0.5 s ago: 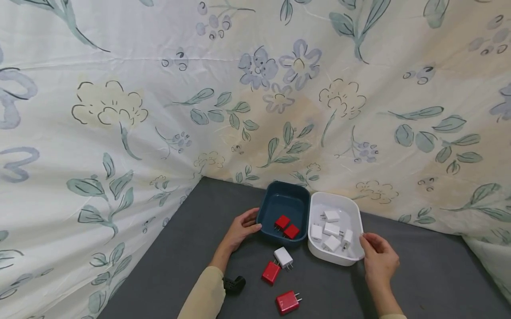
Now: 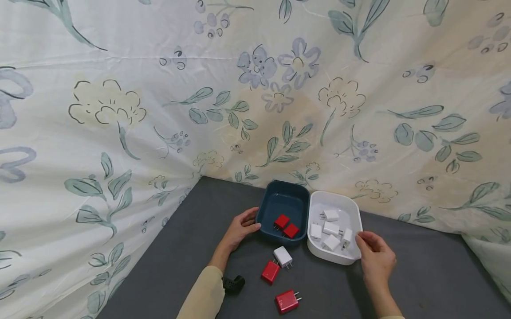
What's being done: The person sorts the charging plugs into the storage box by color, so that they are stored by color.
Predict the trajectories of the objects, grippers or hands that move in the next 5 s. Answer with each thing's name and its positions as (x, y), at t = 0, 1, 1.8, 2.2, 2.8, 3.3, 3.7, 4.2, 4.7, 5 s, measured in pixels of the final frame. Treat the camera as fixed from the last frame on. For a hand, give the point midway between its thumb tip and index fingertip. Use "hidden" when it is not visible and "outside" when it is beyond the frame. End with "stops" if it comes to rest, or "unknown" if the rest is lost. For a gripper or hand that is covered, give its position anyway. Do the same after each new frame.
right hand: (362, 234) (350, 238) (344, 241) (337, 242) (329, 246) (324, 252) (317, 257) (311, 263) (303, 269) (300, 271)

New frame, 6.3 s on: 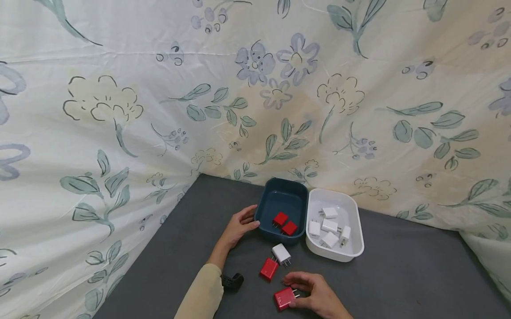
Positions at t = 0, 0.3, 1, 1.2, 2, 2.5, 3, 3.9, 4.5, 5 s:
red charging plug: (284, 299) (285, 298) (284, 297) (284, 296) (289, 278) (289, 264) (289, 253) (286, 233) (284, 223) (283, 218)
right hand: (289, 289) (289, 292) (289, 292) (290, 291) (295, 273) (295, 261) (295, 251) (292, 232) (290, 220) (288, 216)

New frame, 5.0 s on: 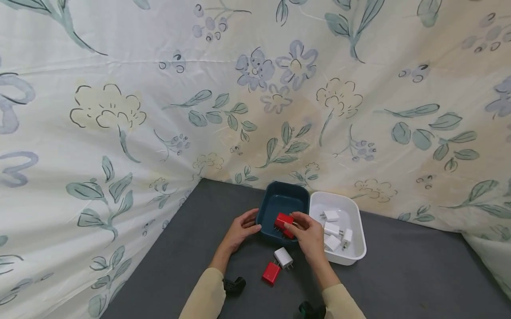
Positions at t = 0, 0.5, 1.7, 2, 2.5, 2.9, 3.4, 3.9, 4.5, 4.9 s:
red charging plug: (284, 221) (282, 219) (269, 231) stops
right hand: (290, 219) (288, 218) (287, 226) (285, 230) (286, 236) (286, 241) (285, 247) (280, 256) (275, 266) (277, 267)

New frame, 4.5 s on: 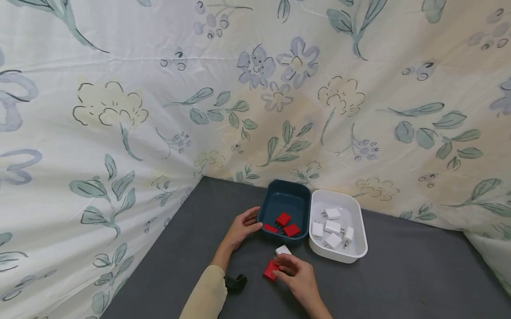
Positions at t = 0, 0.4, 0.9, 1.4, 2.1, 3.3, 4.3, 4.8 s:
red charging plug: (271, 270) (272, 270) (272, 270) (271, 270) (272, 270) (274, 258) (280, 235) (284, 222)
right hand: (276, 264) (278, 265) (276, 270) (274, 272) (274, 273) (279, 257) (286, 233) (289, 221)

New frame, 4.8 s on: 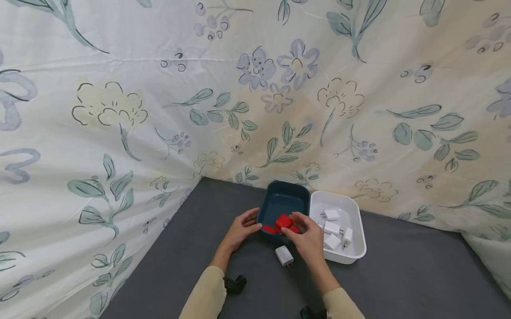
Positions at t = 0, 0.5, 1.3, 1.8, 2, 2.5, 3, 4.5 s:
red charging plug: (283, 222) (280, 219) (282, 208) (285, 204) (286, 212) (294, 218) stops
right hand: (288, 222) (285, 217) (287, 205) (290, 203) (293, 200) (295, 202) (295, 206) (290, 223)

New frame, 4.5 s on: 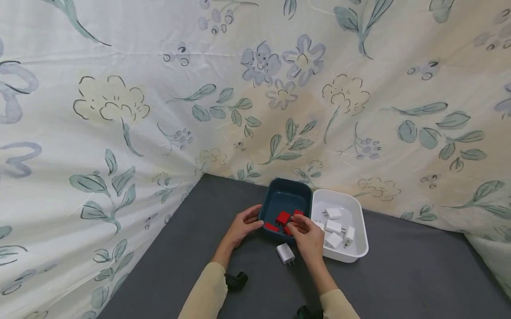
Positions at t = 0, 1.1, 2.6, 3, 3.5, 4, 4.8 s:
white charging plug: (285, 253) (285, 253) (286, 252) (285, 252) (283, 251) (285, 246) (300, 236)
right hand: (292, 221) (294, 236) (289, 256) (289, 254) (287, 252) (290, 248) (305, 238)

